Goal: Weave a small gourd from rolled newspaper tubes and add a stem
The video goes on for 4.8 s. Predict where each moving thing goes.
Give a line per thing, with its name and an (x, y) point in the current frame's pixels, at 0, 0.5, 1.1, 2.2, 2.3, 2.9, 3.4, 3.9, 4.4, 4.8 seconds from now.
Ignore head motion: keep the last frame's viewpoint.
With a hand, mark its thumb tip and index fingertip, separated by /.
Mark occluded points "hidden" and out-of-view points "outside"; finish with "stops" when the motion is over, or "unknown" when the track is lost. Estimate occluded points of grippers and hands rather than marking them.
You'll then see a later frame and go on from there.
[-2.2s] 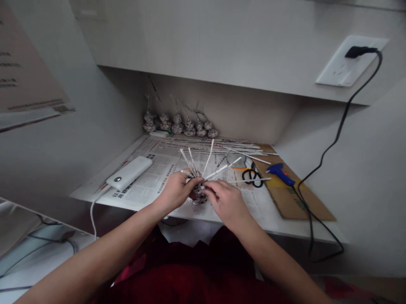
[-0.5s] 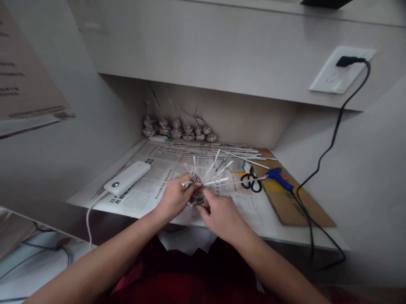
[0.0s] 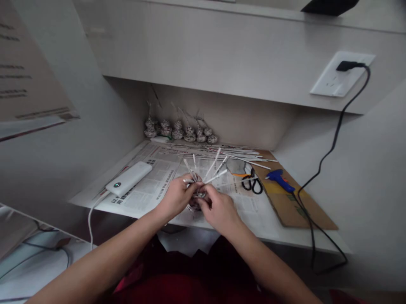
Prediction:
woven newspaper gourd with loose tube ends: (197, 195) (198, 200) (197, 198) (198, 200) stops
left hand: (201, 182)/(200, 188) (201, 186)/(200, 188) (199, 185)/(197, 186) (202, 185)/(201, 191) (201, 185)/(201, 190) (200, 199)/(200, 193) (197, 200)/(195, 193) (196, 198)/(193, 191) (200, 195)/(197, 189) (200, 195)/(198, 190)
right hand: (201, 202)/(199, 193) (202, 191)/(204, 191) (207, 190)/(204, 189) (203, 192)/(203, 194) (204, 191)/(206, 194) (203, 194)/(202, 197) (204, 194)/(204, 196) (204, 189)/(202, 189) (204, 191)/(201, 194) (205, 193)/(205, 194)

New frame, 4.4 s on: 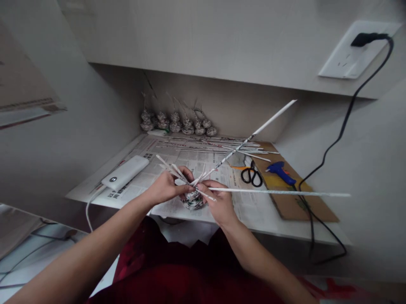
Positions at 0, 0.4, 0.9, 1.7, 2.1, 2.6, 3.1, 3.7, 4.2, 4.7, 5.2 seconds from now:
left hand: (195, 188)/(193, 182) (196, 188)/(194, 183) (195, 188)/(193, 182) (198, 188)/(195, 183) (199, 189)/(195, 184) (199, 185)/(198, 182) (200, 192)/(202, 189) (203, 191)/(201, 189) (201, 190)/(201, 188) (197, 190)/(199, 185) (197, 186)/(196, 184)
right hand: (199, 184)/(197, 186) (200, 186)/(201, 187) (200, 191)/(197, 185) (197, 186)/(199, 183) (198, 186)/(200, 187) (203, 181)/(204, 182) (203, 181)/(207, 186) (202, 181)/(206, 184) (203, 182)/(202, 182) (201, 185)/(202, 184) (205, 188)/(205, 181)

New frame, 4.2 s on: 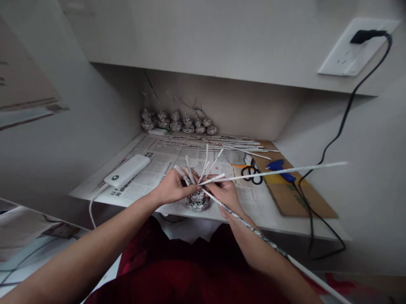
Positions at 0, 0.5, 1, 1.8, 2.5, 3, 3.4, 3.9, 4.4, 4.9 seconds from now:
left hand: (201, 188)/(201, 185) (198, 187)/(200, 183) (198, 184)/(197, 182) (200, 184)/(201, 183) (201, 183)/(196, 182) (200, 184)/(200, 179) (201, 186)/(201, 176) (199, 189)/(202, 179) (197, 188)/(198, 174) (198, 191)/(199, 174)
right hand: (203, 179)/(203, 180) (201, 182)/(202, 182) (205, 185)/(205, 178) (210, 184)/(210, 185) (206, 181)/(209, 183) (200, 175)/(205, 179) (199, 172)/(204, 175) (202, 175)/(206, 178) (199, 200)/(196, 203) (203, 187)/(198, 182)

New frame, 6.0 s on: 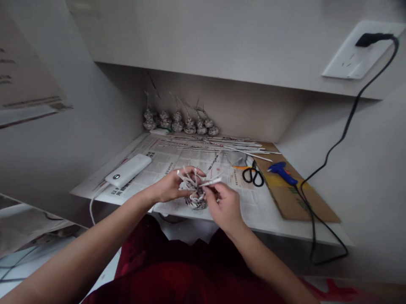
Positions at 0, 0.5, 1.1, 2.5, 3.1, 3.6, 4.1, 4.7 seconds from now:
left hand: (197, 195)/(203, 176) (197, 196)/(202, 177) (197, 196)/(201, 178) (197, 195)/(200, 181) (199, 196)/(200, 185) (199, 196)/(199, 192) (199, 196)/(199, 190) (199, 193)/(198, 184)
right hand: (205, 189)/(201, 187) (204, 187)/(201, 188) (209, 196)/(207, 193) (203, 193)/(201, 191) (206, 195)/(202, 191) (206, 189)/(204, 188) (206, 186)/(208, 187) (202, 195)/(195, 190)

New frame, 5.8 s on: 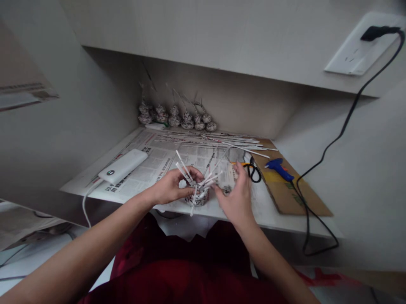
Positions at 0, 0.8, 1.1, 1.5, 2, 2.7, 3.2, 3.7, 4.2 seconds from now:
left hand: (199, 192)/(201, 179) (198, 192)/(202, 182) (197, 190)/(201, 185) (197, 192)/(197, 186) (199, 195)/(199, 188) (199, 195)/(198, 188) (198, 193)/(197, 189) (198, 193)/(197, 190) (199, 197)/(197, 193)
right hand: (218, 184)/(226, 170) (209, 199)/(202, 193) (207, 198)/(202, 194) (202, 195)/(202, 195) (203, 190)/(208, 200) (207, 200)/(199, 195) (210, 203)/(198, 192) (210, 201)/(199, 198) (208, 202)/(200, 196)

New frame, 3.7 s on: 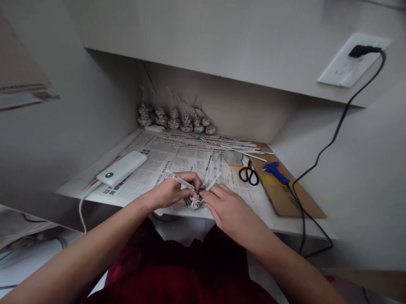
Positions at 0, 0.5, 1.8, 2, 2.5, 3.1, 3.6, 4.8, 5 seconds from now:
left hand: (199, 195)/(198, 193) (200, 199)/(198, 196) (204, 203)/(200, 197) (204, 203)/(200, 197) (205, 202)/(202, 198) (205, 204)/(202, 199) stops
right hand: (211, 203)/(200, 201) (209, 204)/(201, 198) (211, 204)/(209, 201) (212, 205)/(209, 203) (211, 204)/(206, 199) (212, 204)/(212, 205) (214, 206)/(210, 205) (209, 202)/(209, 201) (206, 202)/(207, 202)

